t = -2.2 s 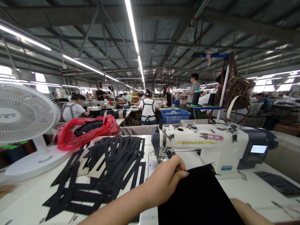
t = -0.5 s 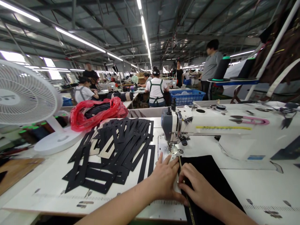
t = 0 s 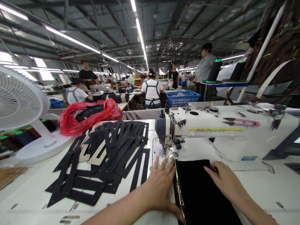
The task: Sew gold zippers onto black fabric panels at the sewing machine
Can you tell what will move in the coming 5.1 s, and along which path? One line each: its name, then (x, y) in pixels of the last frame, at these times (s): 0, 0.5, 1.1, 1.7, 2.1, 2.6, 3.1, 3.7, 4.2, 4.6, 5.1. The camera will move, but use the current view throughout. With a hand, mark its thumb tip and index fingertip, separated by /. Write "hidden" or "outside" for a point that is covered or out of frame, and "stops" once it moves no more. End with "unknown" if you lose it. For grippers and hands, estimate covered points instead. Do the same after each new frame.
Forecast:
black fabric panel with gold zipper: (199, 193) (194, 188) (197, 178) (194, 169) (194, 171) (194, 180) (195, 176) (194, 177) (194, 177) (192, 174) (191, 164)
black slotted zipper frame strip: (140, 171) (140, 171) (140, 180) (150, 179) (149, 178) (170, 183) (169, 179) (167, 177) (169, 179) (169, 177) (171, 170)
left hand: (188, 220)/(180, 164) (185, 207)/(176, 161) (144, 216)/(146, 175) (144, 196)/(150, 183) (145, 169)/(153, 166) (166, 170)/(170, 166) (166, 172)/(168, 166) (161, 171)/(168, 167) (164, 170)/(168, 169) (166, 168)/(169, 167) (169, 159)/(169, 160)
right hand: (205, 163)/(212, 169) (199, 160)/(196, 155) (181, 179)/(175, 164) (180, 175)/(174, 163) (177, 175)/(173, 161) (176, 180)/(168, 164) (174, 178)/(166, 162) (171, 179)/(165, 162) (176, 181)/(166, 164) (177, 179)/(167, 166) (177, 169)/(168, 156)

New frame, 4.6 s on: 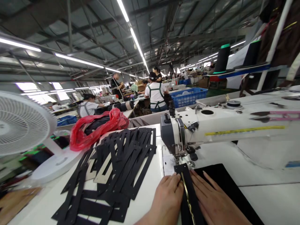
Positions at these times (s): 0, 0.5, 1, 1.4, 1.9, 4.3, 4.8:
black fabric panel with gold zipper: (218, 193) (214, 178) (211, 176) (214, 181) (213, 180) (211, 176) (211, 168)
black slotted zipper frame strip: (188, 197) (188, 186) (188, 185) (189, 189) (189, 189) (186, 176) (186, 176)
left hand: (182, 185)/(185, 183) (184, 173)/(185, 173) (183, 172)/(184, 172) (182, 175)/(183, 174) (183, 174)/(184, 174) (178, 171)/(181, 172) (180, 179)/(184, 171)
right hand: (198, 200)/(182, 182) (196, 184)/(182, 168) stops

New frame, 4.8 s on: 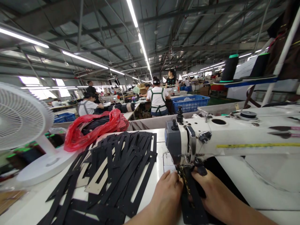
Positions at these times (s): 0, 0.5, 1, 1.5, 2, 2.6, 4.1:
black fabric panel with gold zipper: (218, 184) (216, 185) (219, 181) (216, 177) (216, 187) (221, 192) (212, 170)
black slotted zipper frame strip: (190, 191) (191, 192) (192, 192) (191, 187) (192, 192) (190, 192) (187, 173)
left hand: (183, 194)/(187, 185) (183, 195)/(185, 186) (183, 191)/(185, 185) (186, 187)/(182, 188) (189, 188)/(187, 189) (185, 201)/(191, 201) (180, 182)/(184, 183)

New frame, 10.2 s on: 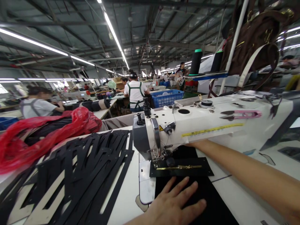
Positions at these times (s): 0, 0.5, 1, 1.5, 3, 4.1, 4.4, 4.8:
black fabric panel with gold zipper: (187, 187) (191, 193) (190, 197) (190, 188) (182, 184) (186, 180) stops
black slotted zipper frame strip: (181, 167) (178, 167) (182, 168) (181, 162) (178, 163) (181, 158) stops
left hand: outside/(204, 204) (160, 202)/(163, 193) (153, 178)/(157, 173) (152, 172)/(155, 172) (156, 181)/(158, 173) (157, 174)/(158, 173) (157, 173)/(159, 172) (156, 171)/(157, 173)

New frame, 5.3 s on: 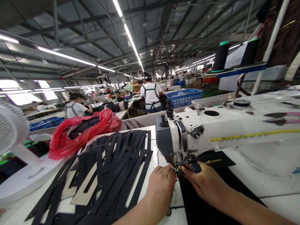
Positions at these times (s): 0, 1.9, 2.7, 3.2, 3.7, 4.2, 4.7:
black fabric panel with gold zipper: (213, 191) (220, 216) (213, 199) (215, 204) (214, 202) (217, 212) (213, 200)
black slotted zipper frame strip: (205, 163) (189, 183) (188, 205) (189, 207) (188, 205) (192, 217) (190, 204)
left hand: (175, 173)/(177, 178) (177, 181)/(182, 185) (176, 197)/(178, 198) (176, 201)/(177, 199) (175, 197)/(177, 183) (179, 196)/(184, 190) (178, 192)/(185, 189)

